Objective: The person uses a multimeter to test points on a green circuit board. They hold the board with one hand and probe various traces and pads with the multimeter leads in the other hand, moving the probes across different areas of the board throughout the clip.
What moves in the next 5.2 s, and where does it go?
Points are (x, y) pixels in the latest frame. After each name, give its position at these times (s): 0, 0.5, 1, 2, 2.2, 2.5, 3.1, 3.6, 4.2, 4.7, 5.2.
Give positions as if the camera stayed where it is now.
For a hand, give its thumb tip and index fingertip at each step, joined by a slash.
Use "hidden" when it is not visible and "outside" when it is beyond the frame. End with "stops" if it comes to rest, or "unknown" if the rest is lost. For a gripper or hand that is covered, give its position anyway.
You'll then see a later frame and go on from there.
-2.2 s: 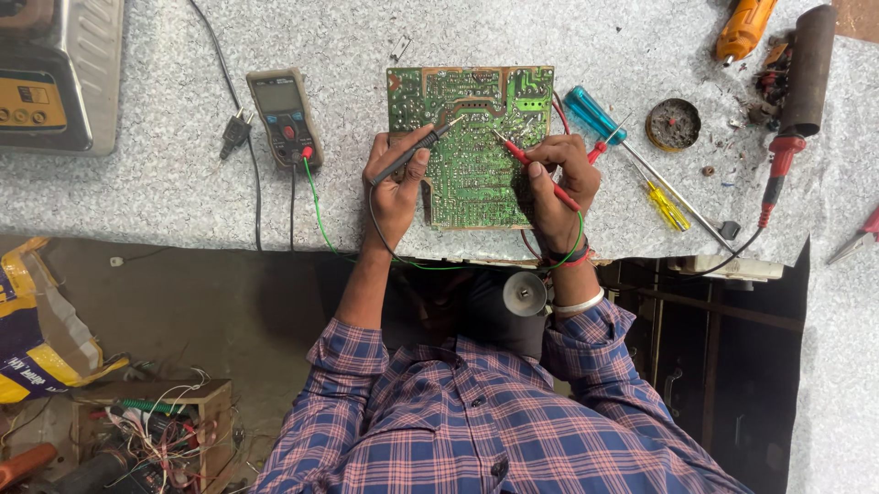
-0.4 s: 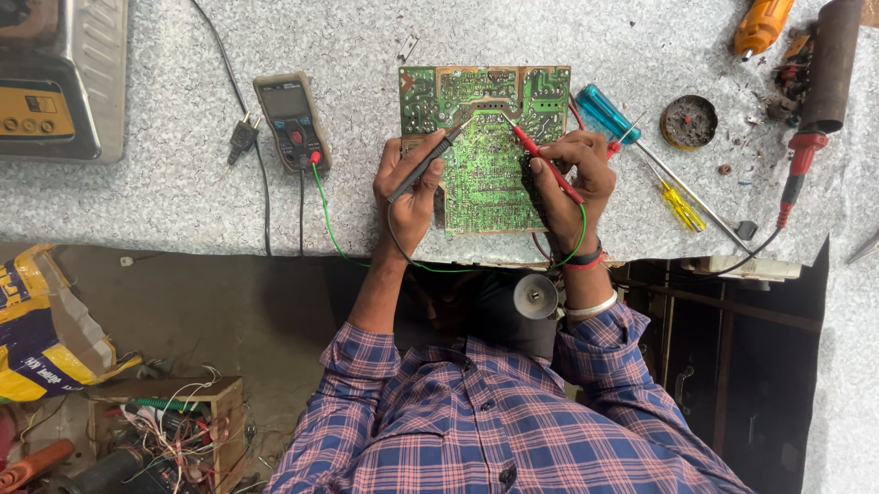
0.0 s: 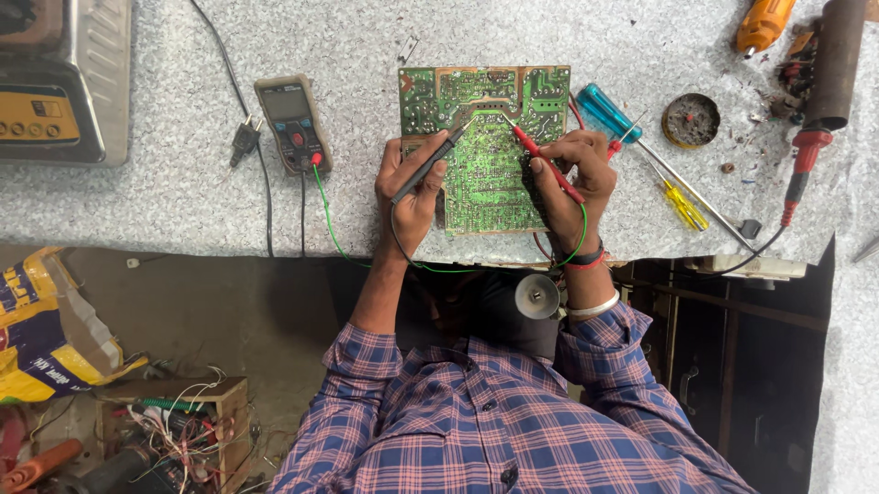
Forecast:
right hand: (534, 162)/(544, 152) (546, 157)/(556, 150) stops

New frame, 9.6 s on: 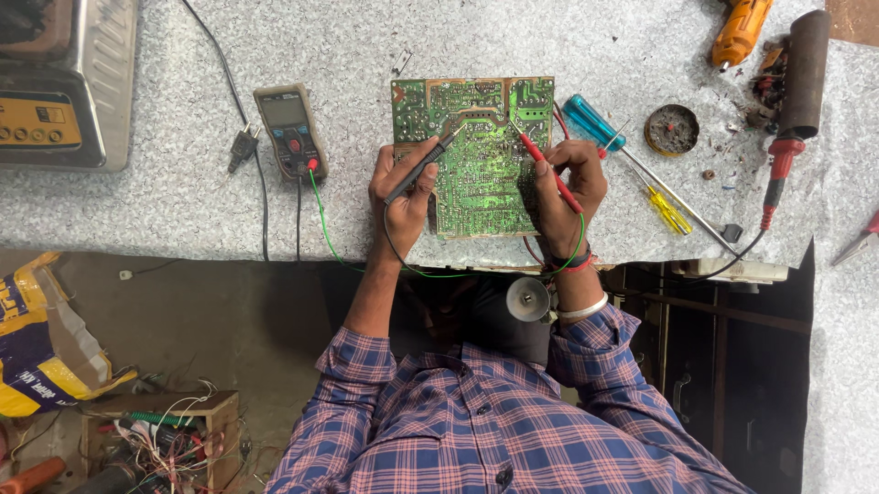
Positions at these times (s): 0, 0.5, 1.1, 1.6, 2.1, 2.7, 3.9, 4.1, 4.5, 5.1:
red multimeter probe: (548, 169) (545, 172) (554, 171) (571, 172) (574, 187) (582, 198) (579, 195) (578, 191) (560, 182) (454, 172)
right hand: (540, 160)/(552, 161) (536, 164)/(549, 166) (545, 162)/(558, 165) (572, 163)/(572, 141) (565, 157)/(568, 143) (565, 173)/(556, 166) (562, 174)/(550, 168) (565, 164)/(570, 156) (544, 160)/(555, 159) (460, 198)/(449, 160)

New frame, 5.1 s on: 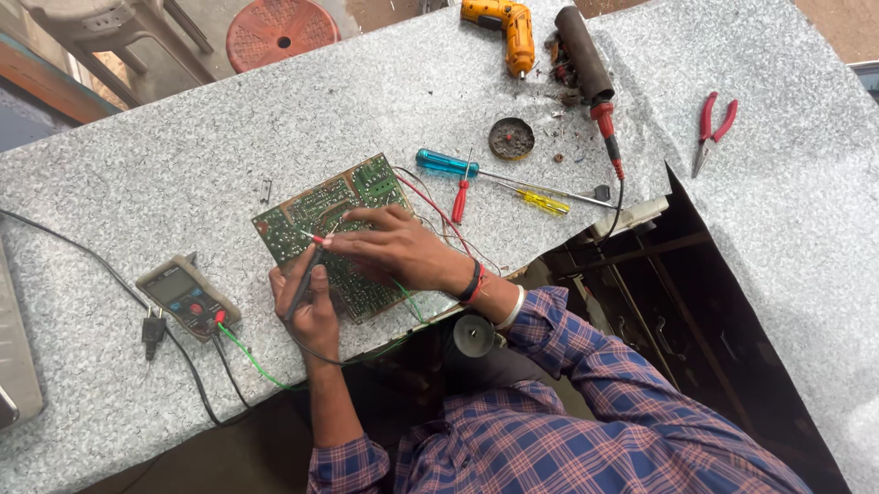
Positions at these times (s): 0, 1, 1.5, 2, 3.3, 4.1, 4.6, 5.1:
red multimeter probe: (346, 252) (355, 261) (355, 261) (355, 261) (355, 261) (355, 261) (355, 261) (372, 250)
black multimeter probe: (306, 277) (314, 290) (316, 291) (314, 291) (304, 300) stops
left hand: (325, 266)/(313, 247) (325, 252)/(312, 242) (323, 250)/(312, 240) (324, 251)/(312, 240) (305, 263)/(275, 250) (295, 265)/(281, 238) (304, 259)/(299, 234) (321, 269)/(320, 238)
right hand: (362, 271)/(331, 246) (736, 350)/(832, 304) unknown

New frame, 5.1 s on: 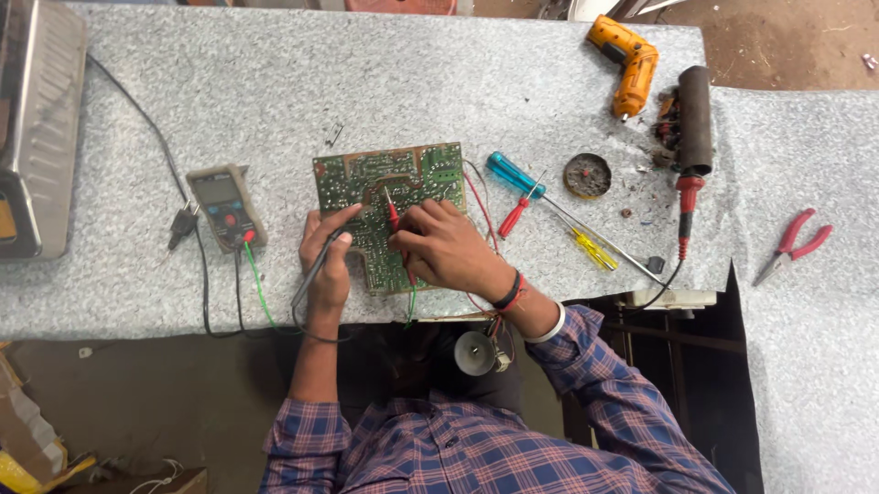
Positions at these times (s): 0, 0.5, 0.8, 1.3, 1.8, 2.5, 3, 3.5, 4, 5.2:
green circuit board: (396, 217) (386, 223) (368, 221) (377, 227) (382, 194) (386, 143) (387, 137) (407, 144) stops
red multimeter probe: (401, 240) (396, 250) (408, 247) (428, 251) (406, 214) (433, 144) (436, 109) (452, 113) (468, 118) (460, 120)
black multimeter probe: (315, 268) (311, 284) (305, 292) (307, 286) (265, 214) (286, 134) (320, 120) (346, 137) (343, 139) (347, 146)
left hand: (347, 240)/(357, 210) (329, 246)/(351, 214) (322, 252)/(314, 204) (327, 256)/(340, 221) (285, 166)/(285, 145) (320, 94)/(334, 62) (338, 79)/(362, 50) (366, 101)/(383, 85) (360, 104)/(376, 79) (365, 114)/(378, 87)
right hand: (411, 261)/(395, 249) (401, 265)/(395, 246) (394, 254)/(410, 245) (407, 244)/(411, 232) (393, 211)/(394, 194) (411, 137)/(410, 121) (415, 100)/(417, 81) (425, 104)/(428, 93) (442, 106)/(437, 101) (437, 115)/(437, 107)

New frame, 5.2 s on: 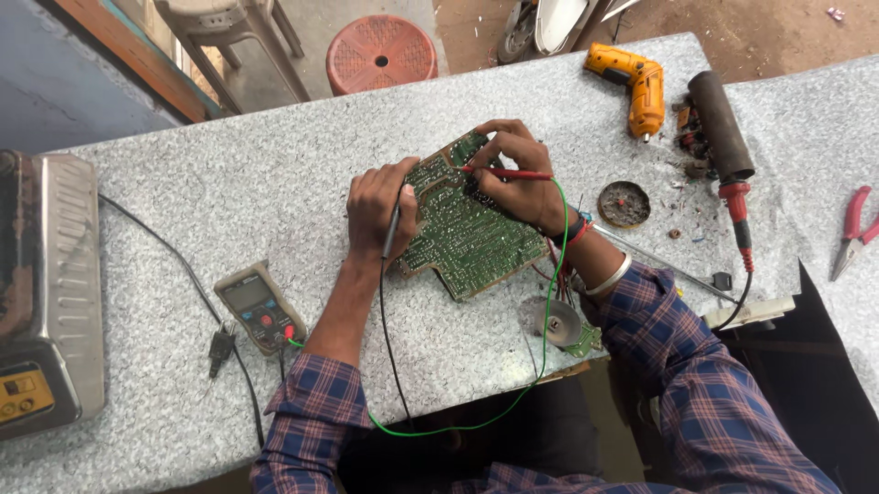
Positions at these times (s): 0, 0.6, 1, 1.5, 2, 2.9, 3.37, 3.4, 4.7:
red multimeter probe: (507, 173) (508, 174) (505, 178) (503, 181) (505, 181) (513, 177) (513, 173) (512, 173) (506, 195)
black multimeter probe: (393, 225) (392, 228) (395, 231) (388, 235) (395, 233) (400, 230) (399, 229) (399, 230) (416, 239)
left hand: (407, 189)/(414, 158) (410, 186)/(418, 159) (416, 191)/(422, 158) (414, 195)/(421, 169) (418, 193)/(423, 167) (417, 189)/(425, 164) (415, 189)/(423, 162) (415, 190)/(423, 162) (446, 215)/(417, 144)
right hand: (483, 174)/(481, 165) (485, 177)/(481, 168) (485, 181)/(481, 174) (481, 189)/(478, 178) (485, 188)/(483, 177) (489, 181)/(487, 171) (488, 178)/(484, 168) (489, 178)/(484, 167) (466, 198)/(453, 190)

